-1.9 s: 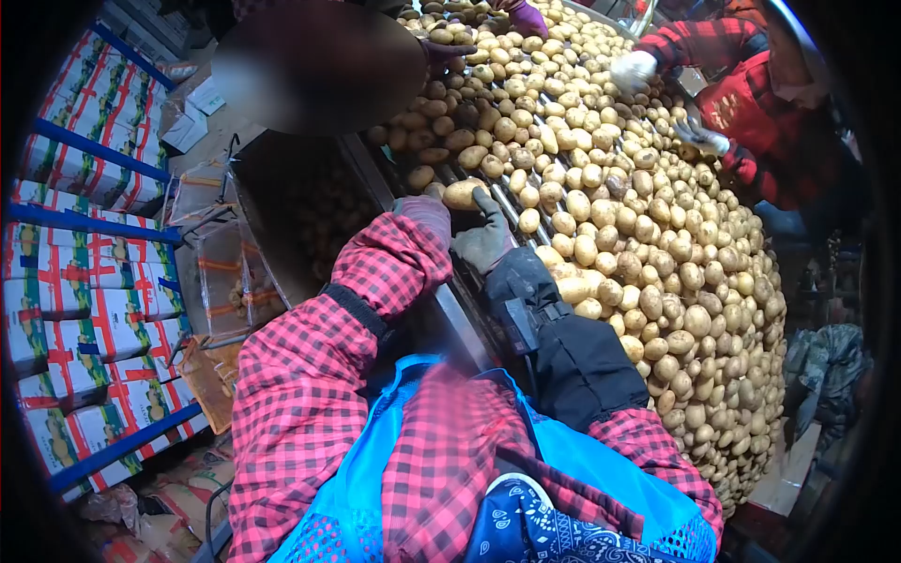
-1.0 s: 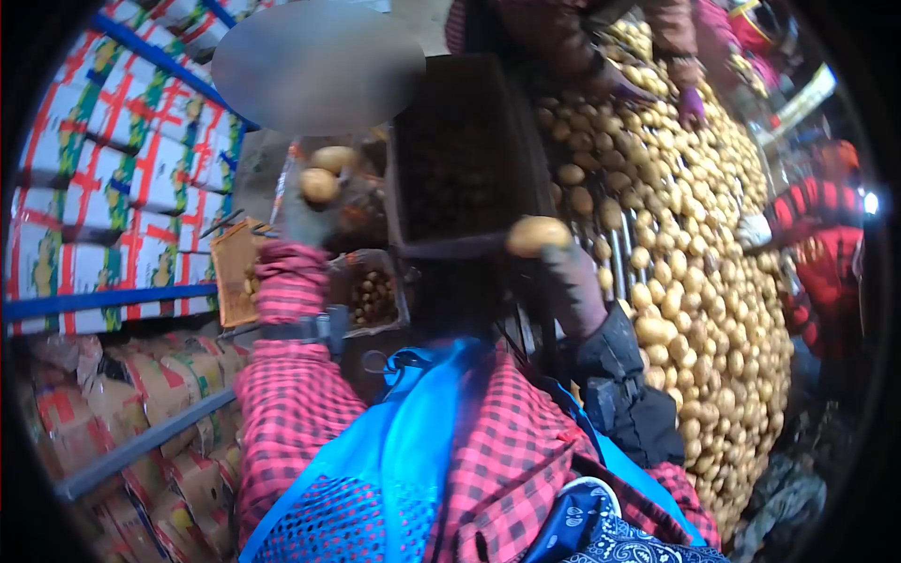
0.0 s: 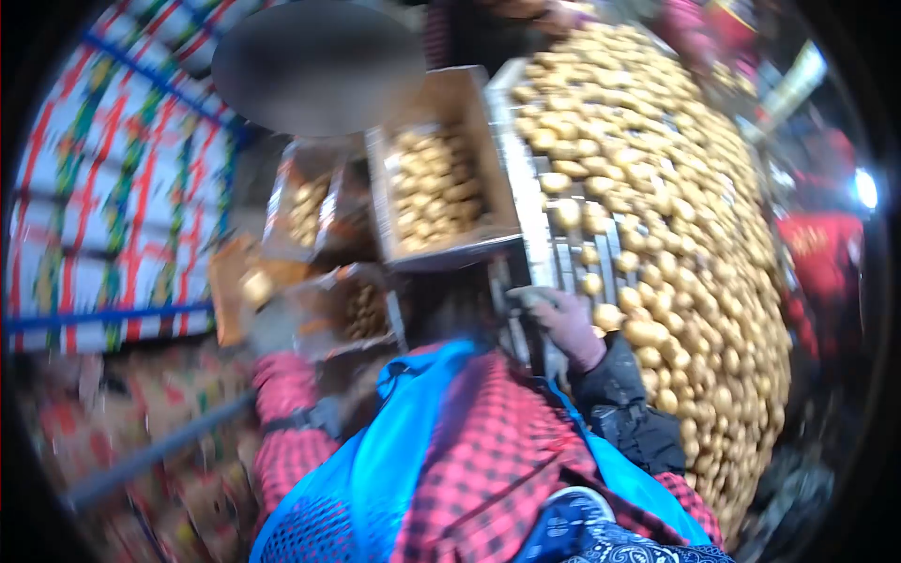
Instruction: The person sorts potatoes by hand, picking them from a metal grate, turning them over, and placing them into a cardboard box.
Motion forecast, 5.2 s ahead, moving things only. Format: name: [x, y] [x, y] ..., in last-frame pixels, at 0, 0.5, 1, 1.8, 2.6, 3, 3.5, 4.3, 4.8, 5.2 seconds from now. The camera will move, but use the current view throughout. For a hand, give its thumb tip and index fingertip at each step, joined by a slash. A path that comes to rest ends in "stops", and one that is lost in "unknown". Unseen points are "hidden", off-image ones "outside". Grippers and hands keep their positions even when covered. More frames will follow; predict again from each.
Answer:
left hand: [268, 288]/[280, 273] [575, 232]/[582, 188] [605, 170]/[605, 133] [580, 210]/[588, 175] [538, 183]/[561, 188] [590, 238]/[593, 203] [584, 229]/[593, 199] [594, 249]/[606, 212] [589, 233]/[596, 211] [586, 218]/[593, 199]
right hand: [524, 300]/[510, 296] [609, 227]/[624, 204] [625, 158]/[646, 148] [596, 149]/[599, 142] [580, 187]/[581, 167] [648, 155]/[647, 138] [614, 194]/[613, 170] [642, 160]/[664, 143] [563, 126]/[560, 117] [571, 100]/[563, 101]

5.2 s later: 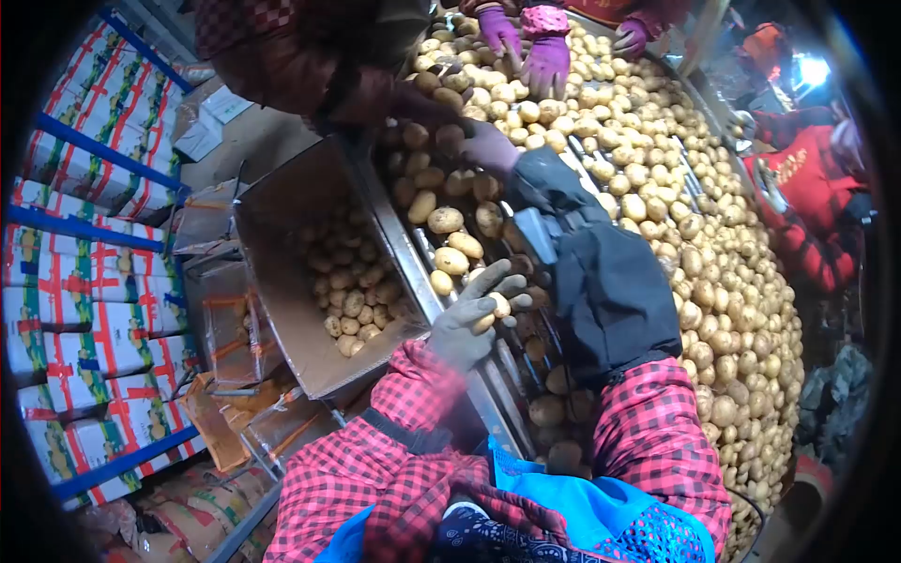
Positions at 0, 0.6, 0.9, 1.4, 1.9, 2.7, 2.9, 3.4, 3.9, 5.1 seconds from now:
handful of small potatoes: [490, 312] [491, 312] [494, 314] [494, 315] [495, 317] [471, 347] [450, 348] [417, 377] [398, 376] hidden
left hand: [490, 304]/[500, 265] [494, 310]/[504, 264] [490, 306]/[507, 265] [489, 307]/[503, 267] [492, 309]/[503, 270] [466, 330]/[490, 301] [440, 327]/[466, 301] [402, 360]/[428, 329] [374, 345]/[407, 342] [250, 308]/[249, 284]
right hand: [445, 139]/[438, 140] [540, 168]/[503, 180] [535, 203]/[535, 194] [476, 223]/[465, 193] [579, 159]/[580, 156] [529, 262]/[533, 252] [527, 288]/[533, 270] [547, 258]/[541, 248] [417, 383]/[387, 355] [647, 373]/[639, 348]

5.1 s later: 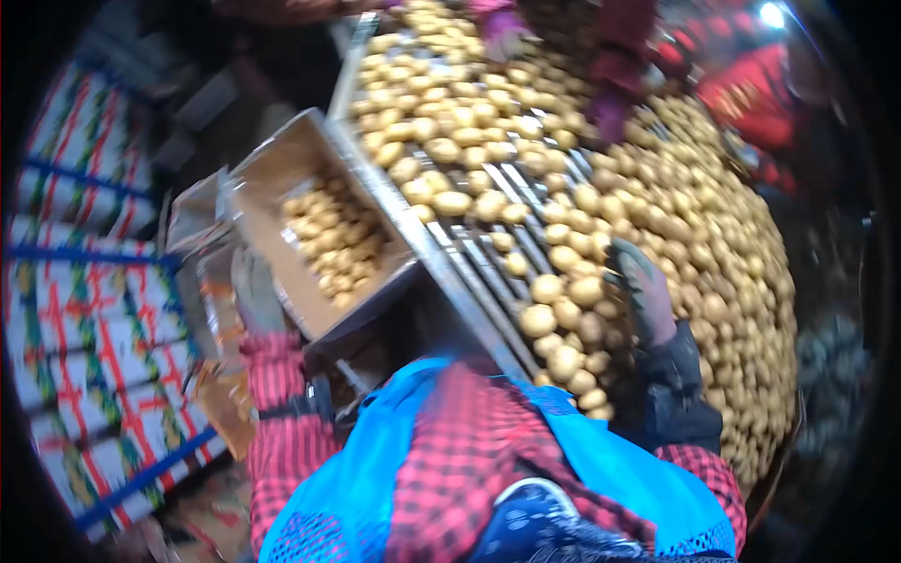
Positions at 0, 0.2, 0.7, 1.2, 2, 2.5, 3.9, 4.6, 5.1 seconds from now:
few small yellow potatoes: hidden hidden hidden hidden hidden hidden [609, 128] [610, 203] [470, 250]
left hand: [249, 266]/[246, 247] [463, 305]/[460, 261] [542, 265]/[557, 233] [426, 233]/[422, 208] [439, 213]/[441, 181] [442, 216]/[442, 175] [448, 239]/[419, 209] [447, 226]/[444, 226] [462, 229]/[474, 207]
right hand: [622, 261]/[611, 244] [600, 274]/[617, 227] [566, 165]/[584, 134] [605, 168]/[628, 141] [526, 135]/[527, 119] [484, 221]/[488, 166] [617, 134]/[599, 117] [636, 182]/[601, 183] [578, 239]/[571, 222]

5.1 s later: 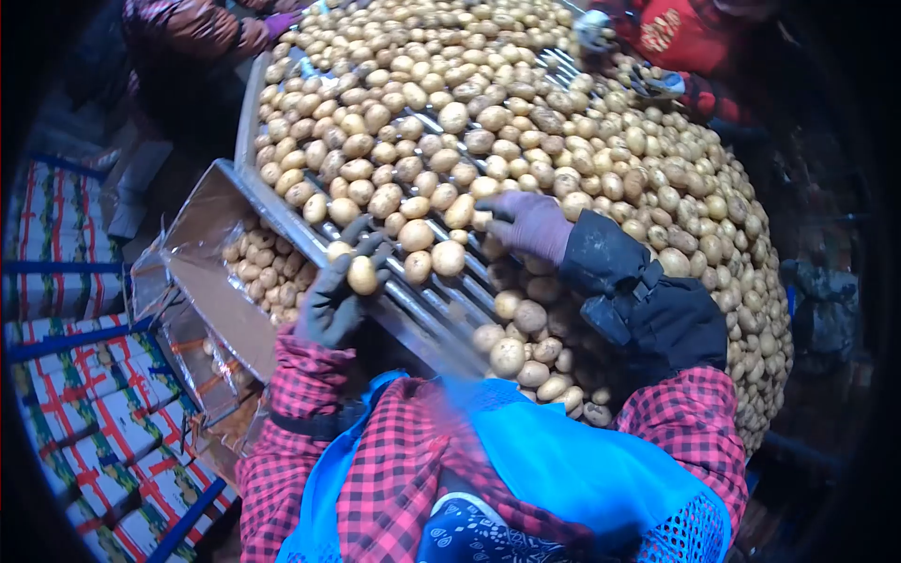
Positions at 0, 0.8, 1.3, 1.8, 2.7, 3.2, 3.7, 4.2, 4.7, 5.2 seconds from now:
few small yellow potatoes: [360, 273] [335, 312] [132, 290] hidden hidden hidden hidden hidden hidden hidden
round pale potato: hidden hidden hidden hidden hidden [410, 168] [342, 285] [308, 326] [322, 376] [307, 386]
oval yellow potato: hidden hidden hidden hidden hidden hidden [388, 253] [381, 232] [319, 305] [287, 356]
left hand: [341, 256]/[361, 226] [344, 296]/[337, 269] [129, 294]/[132, 281] [450, 202]/[430, 157] [365, 232]/[353, 197] [351, 233]/[349, 205] [317, 277]/[327, 248] [255, 310]/[299, 266] [287, 341]/[319, 316] [266, 361]/[293, 339]
right hand: [490, 227]/[481, 209] [351, 320]/[311, 292] [440, 271]/[429, 233] [487, 160]/[490, 128] [452, 143]/[455, 113] [415, 177]/[404, 140] [398, 275]/[394, 234] [395, 210]/[367, 226] [328, 310]/[302, 286] [270, 304]/[259, 326]

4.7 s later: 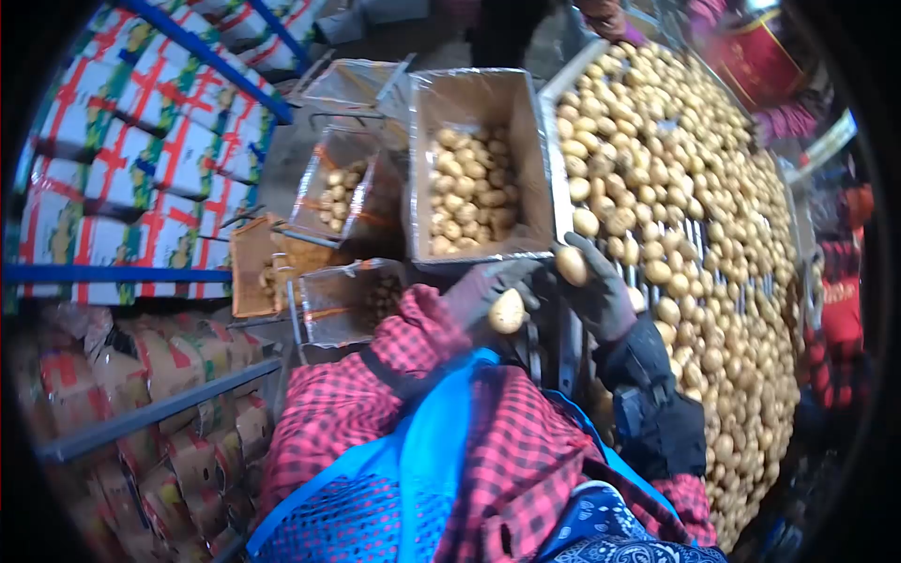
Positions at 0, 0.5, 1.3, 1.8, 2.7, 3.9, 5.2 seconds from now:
round pale potato: [507, 311] [475, 304] [393, 220] [400, 192] hidden hidden hidden
oval yellow potato: [570, 265] [490, 268] [393, 181] hidden hidden hidden hidden
small potato: hidden hidden hidden hidden [611, 249] [323, 175] hidden
left hand: [523, 262]/[545, 268] [473, 255]/[495, 259] [370, 171]/[404, 172] [377, 161]/[399, 160] [610, 252]/[629, 222] [348, 162]/[324, 142] [613, 235]/[621, 199]
right hand: [568, 274]/[566, 238] [560, 230]/[504, 226] [621, 271]/[583, 264] [635, 283]/[598, 272] [672, 303]/[685, 284] [688, 337]/[708, 317] [696, 284]/[712, 257]

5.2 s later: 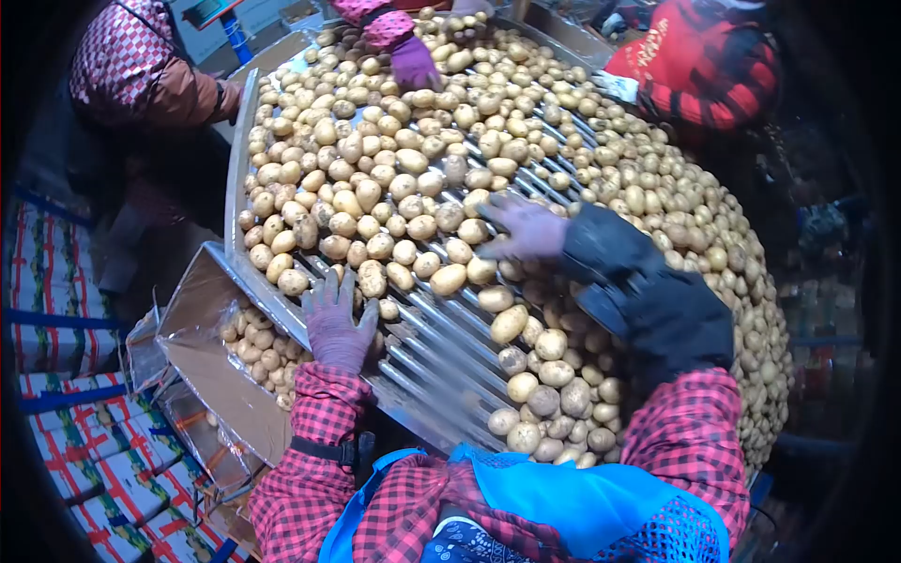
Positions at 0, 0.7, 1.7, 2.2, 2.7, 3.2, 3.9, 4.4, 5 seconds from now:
couple of small potatoes: hidden hidden hidden hidden hidden hidden [435, 383] [258, 383] [138, 365]
left hand: [375, 307]/[349, 272] [370, 305]/[348, 273] [476, 401]/[480, 363] [386, 370]/[375, 344] [385, 386]/[381, 360] [407, 374]/[444, 350] [401, 376]/[433, 355] [350, 410]/[353, 380] [147, 369]/[141, 356]
right hand: [490, 256]/[487, 203] [511, 222]/[530, 181] [509, 219]/[500, 197] [529, 209]/[522, 191] [526, 322]/[521, 306] [495, 363]/[488, 343] [546, 284]/[548, 267] [357, 440]/[330, 403] [487, 437]/[480, 395]

